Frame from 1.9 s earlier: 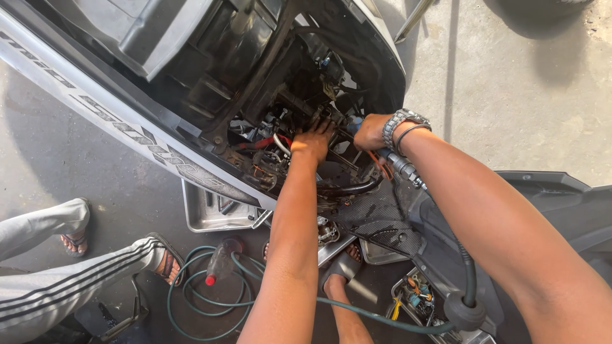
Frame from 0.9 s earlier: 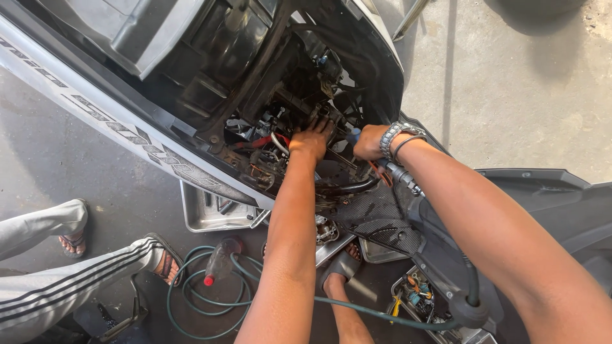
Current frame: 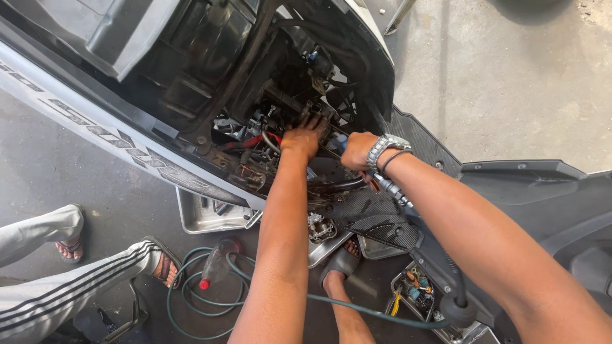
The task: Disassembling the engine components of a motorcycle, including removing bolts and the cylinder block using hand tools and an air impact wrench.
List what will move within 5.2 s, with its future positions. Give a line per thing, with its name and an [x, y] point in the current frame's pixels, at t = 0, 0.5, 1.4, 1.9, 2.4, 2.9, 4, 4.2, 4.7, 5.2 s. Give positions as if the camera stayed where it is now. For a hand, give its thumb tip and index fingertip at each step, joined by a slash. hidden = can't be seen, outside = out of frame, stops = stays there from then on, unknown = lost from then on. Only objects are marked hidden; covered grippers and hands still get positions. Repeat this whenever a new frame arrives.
blue air blow gun with orange trigger and hose: [347, 147] [357, 146] [359, 137] [359, 133] [349, 156] [342, 164] [350, 152] [358, 137] [353, 148] [345, 165]
left hand: [311, 136]/[325, 121] [309, 138]/[325, 121] [310, 136]/[325, 122] [310, 136]/[325, 121] [311, 140]/[325, 122] [310, 136]/[325, 121] [308, 136]/[324, 121] [309, 136]/[323, 121] [309, 136]/[321, 124] [312, 252]/[297, 267]
right hand: [342, 170]/[354, 169] [354, 163]/[364, 164] [350, 154]/[367, 153] [355, 150]/[370, 150] [349, 172]/[359, 174] [341, 181]/[350, 180] [346, 166]/[362, 166] [347, 163]/[366, 165] [347, 169]/[363, 172] [349, 169]/[356, 177]

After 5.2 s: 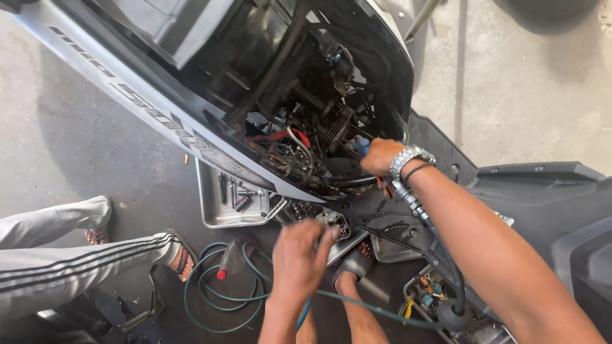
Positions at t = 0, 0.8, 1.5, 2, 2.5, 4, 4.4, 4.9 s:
blue air blow gun with orange trigger and hose: [366, 151] [395, 201] [248, 285] [226, 244] [257, 282] [257, 282] hidden hidden
clear plastic bottle with red cap: [234, 255] [234, 255] [221, 270] [214, 281] [205, 296] [296, 250] [278, 233] [260, 221]
left hand: [336, 227]/[320, 241] [239, 291]/[231, 289] [210, 284]/[208, 280] unknown
right hand: [369, 158]/[376, 166] [372, 214]/[376, 204] [220, 295]/[223, 305] [205, 247]/[204, 252] [250, 284]/[250, 254] [345, 232]/[333, 228] [316, 203]/[309, 202] [303, 189]/[307, 200]

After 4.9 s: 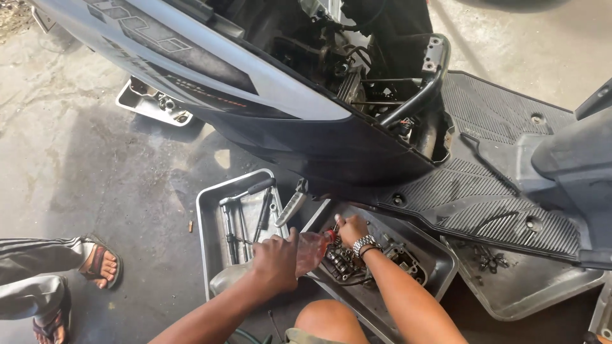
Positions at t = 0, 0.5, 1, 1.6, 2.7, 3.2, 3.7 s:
clear plastic bottle with red cap: [277, 264] [269, 254] [273, 265] [312, 269] [320, 287] hidden hidden
left hand: [288, 279]/[291, 230] [282, 269]/[290, 220] [292, 281]/[289, 227] [311, 300]/[303, 237] [329, 305]/[300, 264] unknown
right hand: [335, 220]/[344, 236] [339, 217]/[342, 230] [331, 219]/[339, 233] [331, 223]/[329, 228] [343, 219]/[346, 241] [358, 251]/[354, 240] [429, 119]/[420, 114]

